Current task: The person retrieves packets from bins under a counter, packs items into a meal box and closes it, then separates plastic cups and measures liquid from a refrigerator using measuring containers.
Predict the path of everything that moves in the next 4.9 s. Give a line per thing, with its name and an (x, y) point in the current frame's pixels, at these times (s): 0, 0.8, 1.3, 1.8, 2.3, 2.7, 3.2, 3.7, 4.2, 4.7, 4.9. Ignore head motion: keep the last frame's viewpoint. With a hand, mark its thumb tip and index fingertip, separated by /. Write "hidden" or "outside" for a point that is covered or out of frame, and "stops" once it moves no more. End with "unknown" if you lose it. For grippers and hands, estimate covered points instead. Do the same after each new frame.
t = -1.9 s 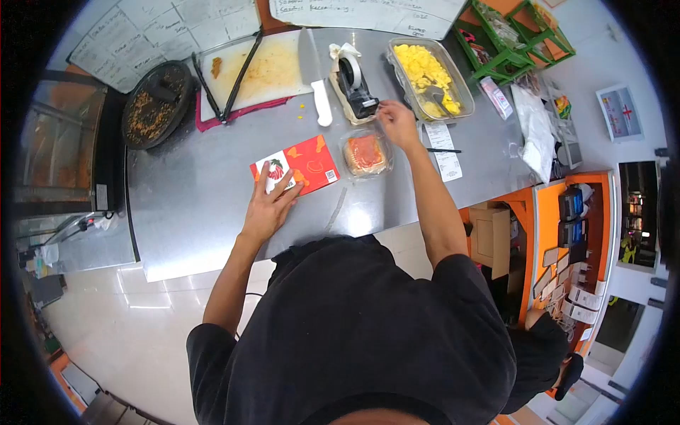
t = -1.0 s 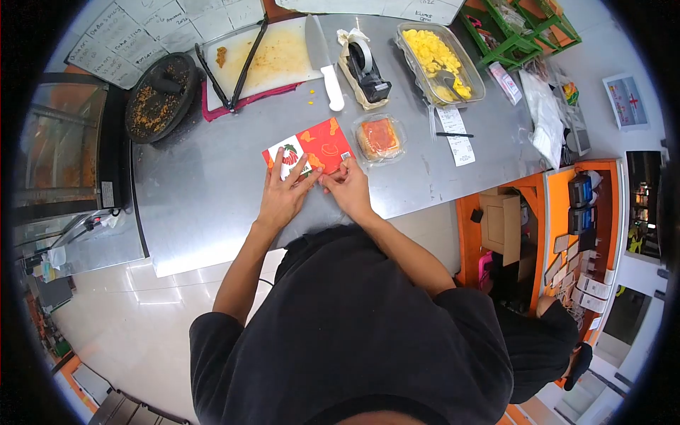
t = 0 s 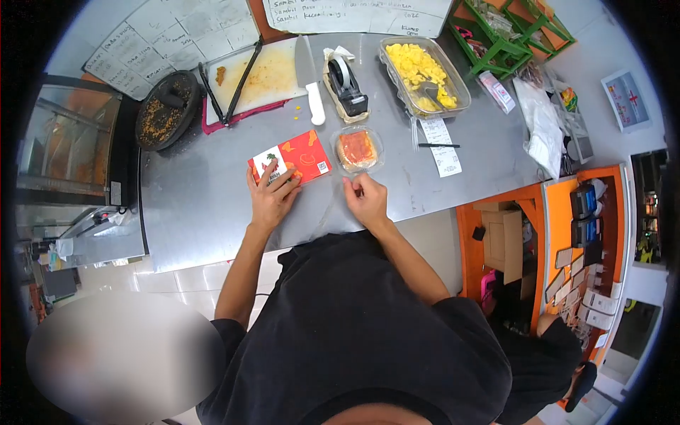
left hand: (297, 184)/(297, 175) (337, 367)/(341, 368) (294, 388)/(302, 382) (257, 416)/(260, 412) outside outside outside outside outside stops
right hand: (343, 178)/(356, 188) (302, 318)/(308, 305) (247, 321)/(250, 320) (202, 359)/(202, 356) (191, 416)/(190, 415) outside/(193, 423) outside outside outside stops

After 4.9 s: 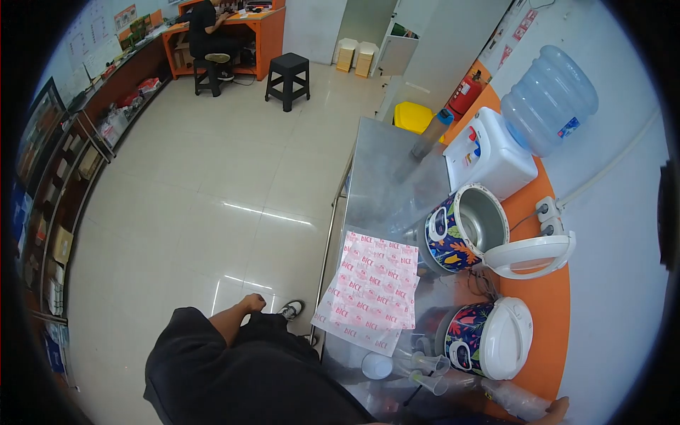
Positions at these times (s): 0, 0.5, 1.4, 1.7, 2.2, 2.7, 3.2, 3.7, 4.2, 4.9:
plastic sleeve of stacked cups: (518, 398) (525, 393) (525, 395) (526, 394) (529, 386) (529, 386) (521, 390) (525, 386) (523, 397) (533, 401)
left hand: (265, 301)/(262, 300) (263, 301)/(260, 302) (265, 302)/(263, 301) (267, 298)/(264, 298) (268, 298)/(266, 297) (267, 300)/(264, 299) (265, 300)/(263, 300) (268, 302)/(266, 301) (271, 282)/(271, 287) (557, 414)/(563, 407)
right hand: (556, 402)/(557, 403) (557, 391)/(558, 391) (561, 388)/(566, 387) (560, 389)/(568, 385) (561, 377)/(571, 373) (564, 374)/(568, 373) (562, 376)/(567, 376) (562, 375)/(576, 370) (562, 396)/(577, 383) (557, 394)/(567, 396)

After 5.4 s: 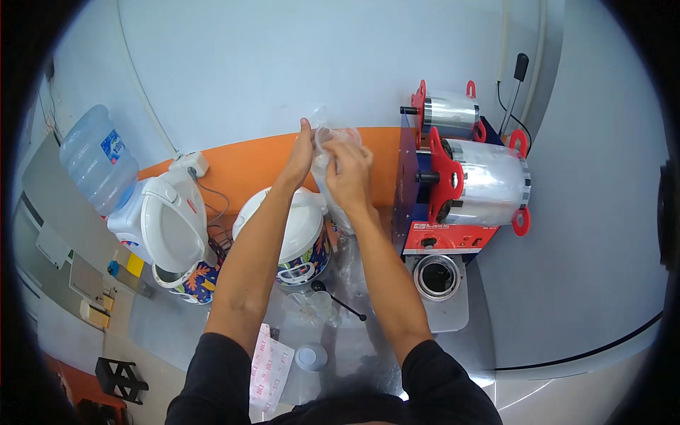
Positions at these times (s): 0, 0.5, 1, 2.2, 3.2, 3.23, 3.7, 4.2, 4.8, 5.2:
plastic sleeve of stacked cups: (331, 181) (366, 212) stops
clear plastic cup: hidden (284, 378) outside outside outside outside outside (359, 409) (355, 380) (359, 368)
clear plastic cup: hidden (306, 370) outside outside outside outside outside (408, 404) (407, 368) (404, 367)
left hand: (307, 115)/(331, 129) (296, 385)/(289, 347) outside outside outside outside outside (367, 421)/(356, 390) (370, 386)/(344, 366) (370, 379)/(351, 356)
right hand: (333, 154)/(328, 141) (315, 396)/(308, 371) outside outside outside outside outside (407, 411)/(413, 383) (400, 384)/(403, 352) (388, 385)/(433, 347)

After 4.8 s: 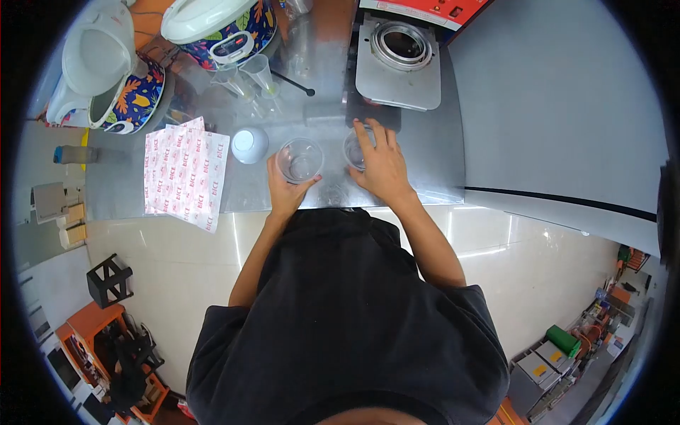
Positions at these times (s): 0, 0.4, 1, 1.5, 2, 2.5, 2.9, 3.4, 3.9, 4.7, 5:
clear plastic cup: (300, 161) (305, 147) stops
glass refrigerator door: hidden hidden hidden (608, 238) (616, 246) (589, 293) (586, 285) (580, 304) stops
plastic measuring jug with blue markings: hidden hidden hidden hidden (655, 199) (655, 199) (655, 199) (655, 199) (656, 220) (655, 252) (618, 286)
small clear measuring cylinder: (235, 85) (235, 85) (235, 85) (235, 85) (235, 85) (235, 85) (235, 85) (235, 85) (235, 85) (226, 86) (217, 133)
left hand: (319, 173)/(286, 145) (319, 163)/(294, 132) (308, 182)/(278, 155) (439, 307)/(443, 306) (469, 293)/(470, 289) (456, 269)/(456, 270) (455, 266)/(460, 264) (459, 264)/(460, 256) (405, 233)/(402, 223) (238, 83)/(218, 82) (250, 129)/(224, 118)
right hand: (355, 168)/(358, 119) (340, 167)/(397, 116) (502, 229)/(517, 239) (547, 222)/(533, 219) (529, 263)/(521, 255) (504, 306)/(504, 298) (501, 310)/(499, 303) (610, 239)/(616, 240) unknown

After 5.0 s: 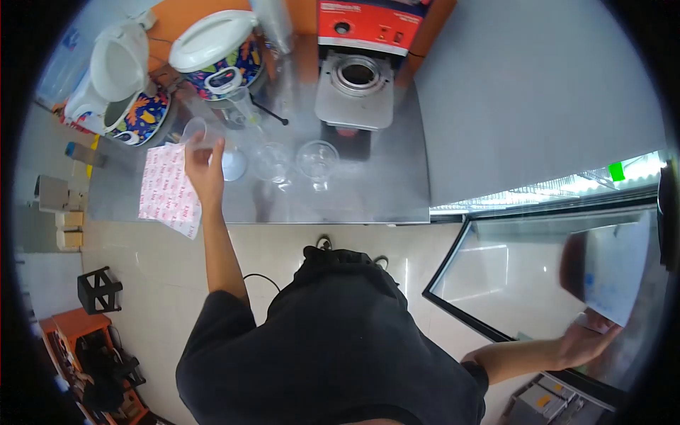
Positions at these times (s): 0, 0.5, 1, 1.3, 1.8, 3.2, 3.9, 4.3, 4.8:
plastic measuring jug with blue markings: (606, 271) (449, 219) (424, 211) (422, 212) (421, 211) (421, 212) (421, 211) (421, 211) (424, 204)
small clear measuring cylinder: (199, 140) (366, 189) (372, 184) stops
left hand: (223, 140)/(206, 131) (378, 197)/(367, 180) stops
right hand: (615, 329)/(619, 308) (475, 244)/(487, 229) (444, 219)/(455, 206) (436, 215)/(450, 203) (432, 211)/(448, 199) (430, 212)/(447, 198) (429, 212)/(447, 198) (430, 212)/(447, 198) (440, 211)/(452, 199)

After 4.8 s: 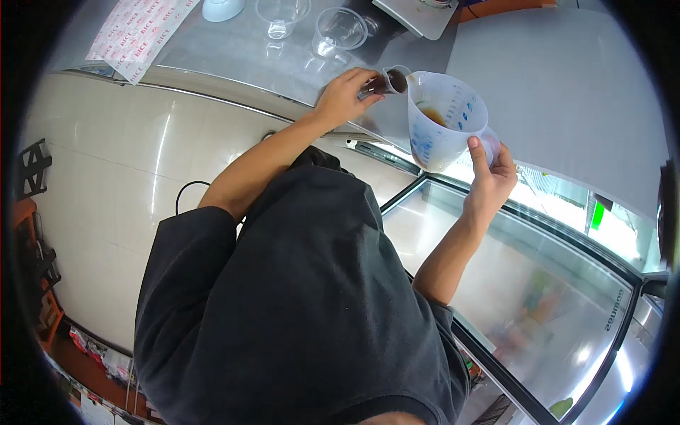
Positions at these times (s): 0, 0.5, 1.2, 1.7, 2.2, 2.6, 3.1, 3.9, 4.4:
plastic measuring jug with blue markings: (445, 120) (462, 109) (463, 108) (462, 110) (458, 110) (459, 112) (452, 114) (452, 118) (452, 119)
small clear measuring cylinder: (386, 82) (377, 63) (370, 45) (375, 42) (368, 35) (380, 74) (389, 79) stops
left hand: (381, 94)/(376, 71) (380, 81)/(373, 64) (387, 63)/(382, 60) (390, 48)/(391, 52) (382, 39)/(384, 47) (375, 84)/(371, 63) (375, 90)/(371, 73) stops
right hand: (469, 134)/(478, 131) (489, 146)/(491, 145) (485, 149)/(491, 146) (483, 151)/(489, 147) (478, 149)/(485, 145) (481, 144)/(490, 141) (477, 123)/(491, 115) stops

